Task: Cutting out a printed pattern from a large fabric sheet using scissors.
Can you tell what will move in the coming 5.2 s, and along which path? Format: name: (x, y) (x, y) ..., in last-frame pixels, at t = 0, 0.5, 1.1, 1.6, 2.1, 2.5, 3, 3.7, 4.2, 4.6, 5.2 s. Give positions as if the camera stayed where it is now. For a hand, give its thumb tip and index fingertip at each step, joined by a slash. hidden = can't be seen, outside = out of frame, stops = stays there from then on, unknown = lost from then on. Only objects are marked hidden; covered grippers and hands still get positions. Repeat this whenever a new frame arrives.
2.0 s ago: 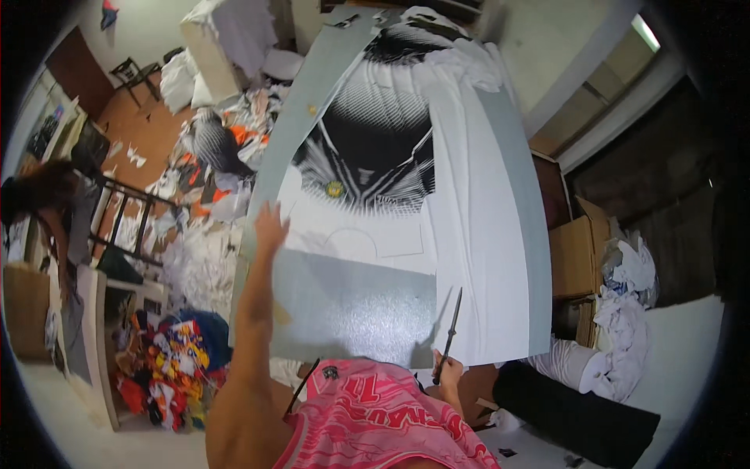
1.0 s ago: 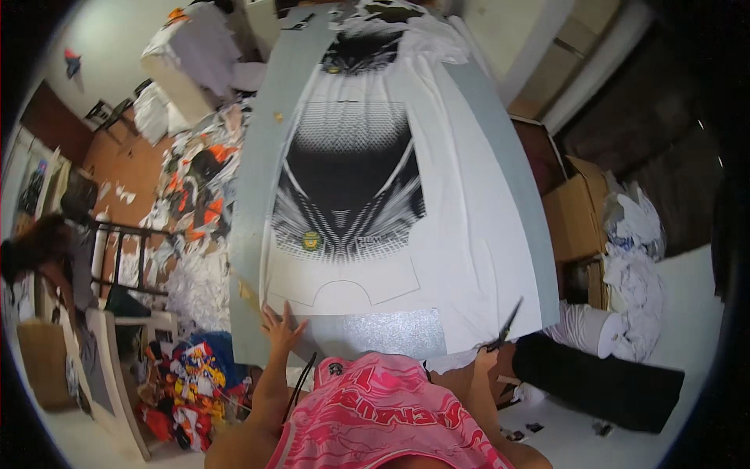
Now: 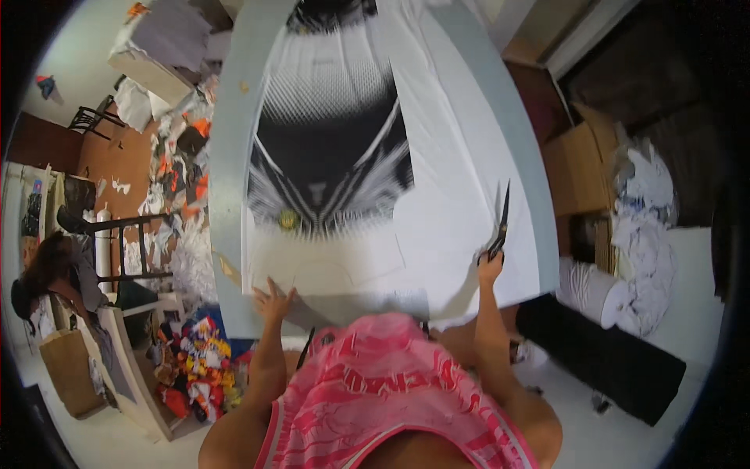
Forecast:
large black scissors: (502, 227) (433, 333) (411, 314) (414, 306) (415, 297) (413, 291) (408, 285) (401, 274) (398, 266) (393, 259) (383, 250)
right hand: (484, 250)/(494, 247) (434, 362)/(434, 368) (412, 339)/(410, 350) (414, 329)/(419, 343) (413, 322)/(423, 334) (412, 314)/(421, 326) (403, 306)/(412, 320) (394, 293)/(402, 309) (388, 284)/(391, 298) (381, 272)/(384, 290) (369, 261)/(367, 278)

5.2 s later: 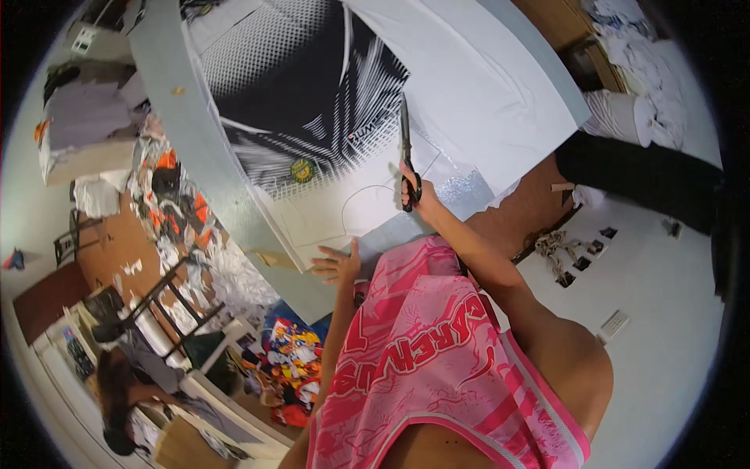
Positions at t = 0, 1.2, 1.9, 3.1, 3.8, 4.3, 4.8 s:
large black scissors: (407, 149) (382, 132) (385, 121) (433, 109) (427, 96) (417, 80) (406, 68)
right hand: (400, 166)/(407, 186) (367, 143)/(364, 166) (367, 130)/(364, 153) (439, 127)/(455, 146) (434, 116)/(454, 130) (421, 102)/(441, 113) (409, 87)/(428, 99)

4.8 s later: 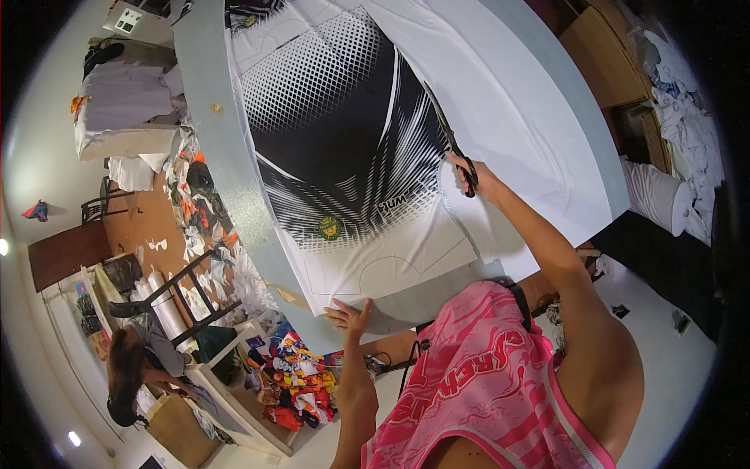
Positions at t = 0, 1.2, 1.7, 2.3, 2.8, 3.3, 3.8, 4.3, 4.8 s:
large black scissors: (449, 136) (431, 98) (419, 78) (413, 70) (407, 59) (400, 47) (392, 37) (387, 30) (419, 82)
right hand: (449, 158)/(466, 173) (428, 112)/(445, 127) (417, 89)/(437, 104) (413, 82)/(430, 96) (406, 71)/(424, 84) (398, 58)/(416, 70) (388, 44)/(406, 56) (384, 37)/(402, 48) (415, 95)/(436, 113)

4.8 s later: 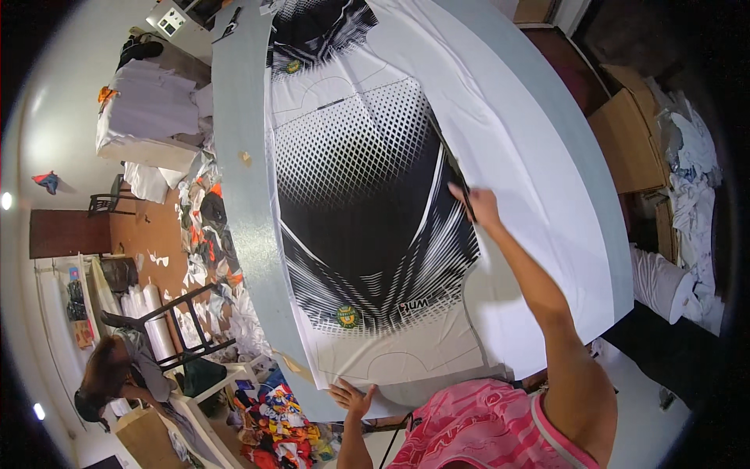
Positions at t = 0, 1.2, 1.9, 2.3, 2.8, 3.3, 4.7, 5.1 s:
large black scissors: (458, 176) (548, 286) (531, 302) (440, 298) (473, 359) (458, 281) (531, 215) (516, 185)
white fabric sheet with black jersey print: (377, 220) hidden (391, 274) (395, 273) (419, 335) (430, 331) stops
right hand: (453, 190)/(468, 211) (547, 316)/(555, 309) (536, 333)/(541, 322) (468, 316)/(469, 308) (497, 372)/(497, 365) (474, 309)/(480, 301) (555, 238)/(566, 236) (544, 192)/(554, 189)

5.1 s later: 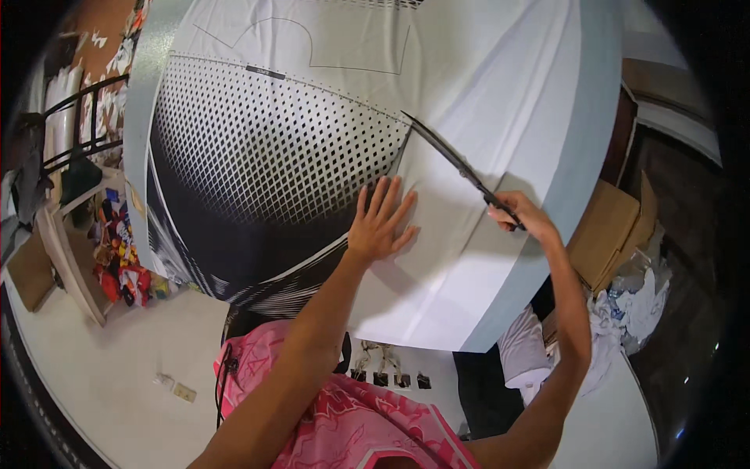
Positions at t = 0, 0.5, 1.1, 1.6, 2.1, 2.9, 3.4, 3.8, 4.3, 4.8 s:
large black scissors: (465, 171) (464, 148) (462, 146) (446, 138) (429, 126) (387, 106) (354, 88) (337, 82) (312, 74) (286, 70)
right hand: (487, 208)/(498, 214) (497, 182)/(510, 184) (487, 178)/(509, 179) (473, 174)/(498, 176) (458, 160)/(486, 161) (415, 138)/(449, 141) (384, 115)/(419, 119) (364, 109)/(401, 111) (338, 96)/(372, 100) (310, 87)/(342, 88)

